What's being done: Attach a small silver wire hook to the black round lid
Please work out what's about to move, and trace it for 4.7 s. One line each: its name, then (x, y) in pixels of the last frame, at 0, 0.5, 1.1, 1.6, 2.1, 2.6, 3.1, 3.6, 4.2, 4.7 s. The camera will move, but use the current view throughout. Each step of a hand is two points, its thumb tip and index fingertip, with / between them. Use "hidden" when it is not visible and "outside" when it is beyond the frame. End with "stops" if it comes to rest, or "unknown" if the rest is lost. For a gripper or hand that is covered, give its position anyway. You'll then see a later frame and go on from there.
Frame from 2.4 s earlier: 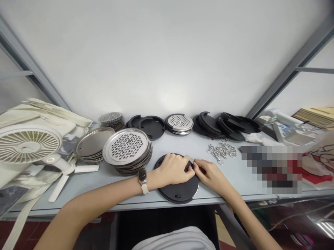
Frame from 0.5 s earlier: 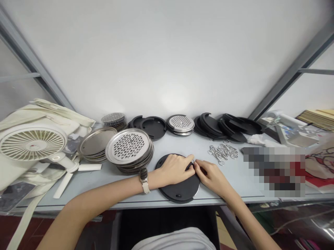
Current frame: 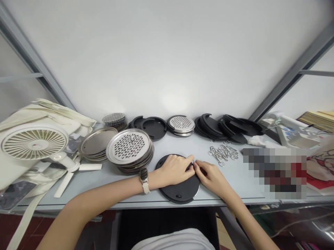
right hand: (194, 165)/(198, 174) (194, 164)/(197, 173) (194, 165)/(195, 172) (194, 164)/(197, 171) (194, 164)/(198, 172) (194, 163)/(199, 171) (195, 163)/(197, 169) (194, 164)/(199, 171) (195, 163)/(197, 169) (196, 161)/(198, 166)

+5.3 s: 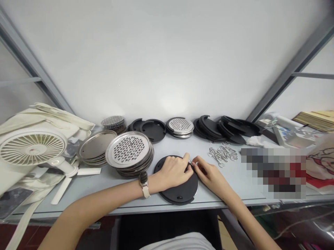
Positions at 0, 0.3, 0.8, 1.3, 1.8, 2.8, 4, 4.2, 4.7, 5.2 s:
right hand: (194, 165)/(194, 168) (193, 165)/(196, 170) (193, 164)/(196, 170) (193, 165)/(197, 171) (194, 166)/(198, 173) (195, 166)/(198, 172) (193, 163)/(196, 168) (194, 165)/(195, 169) (193, 165)/(197, 172) (193, 166)/(198, 174)

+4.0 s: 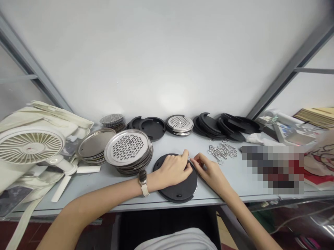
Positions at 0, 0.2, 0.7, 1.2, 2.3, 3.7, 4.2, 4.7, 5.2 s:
right hand: (192, 161)/(195, 165) (193, 162)/(194, 167) (191, 163)/(195, 169) (192, 164)/(197, 171) (194, 163)/(198, 172) (194, 162)/(195, 167) (193, 164)/(196, 168) (193, 164)/(197, 171) (192, 163)/(190, 166)

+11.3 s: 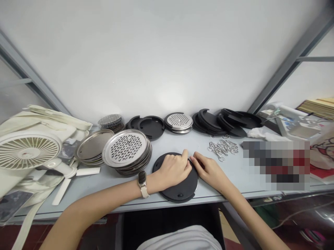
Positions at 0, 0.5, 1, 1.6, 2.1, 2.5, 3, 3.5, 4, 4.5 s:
left hand: (188, 162)/(186, 160) (187, 161)/(187, 158) (188, 161)/(187, 156) (180, 158)/(183, 152) (183, 158)/(183, 153) (190, 161)/(184, 159) (189, 161)/(185, 161) stops
right hand: (192, 159)/(198, 167) (191, 158)/(194, 166) (193, 158)/(195, 164) (192, 158)/(193, 162) (192, 159)/(194, 166) stops

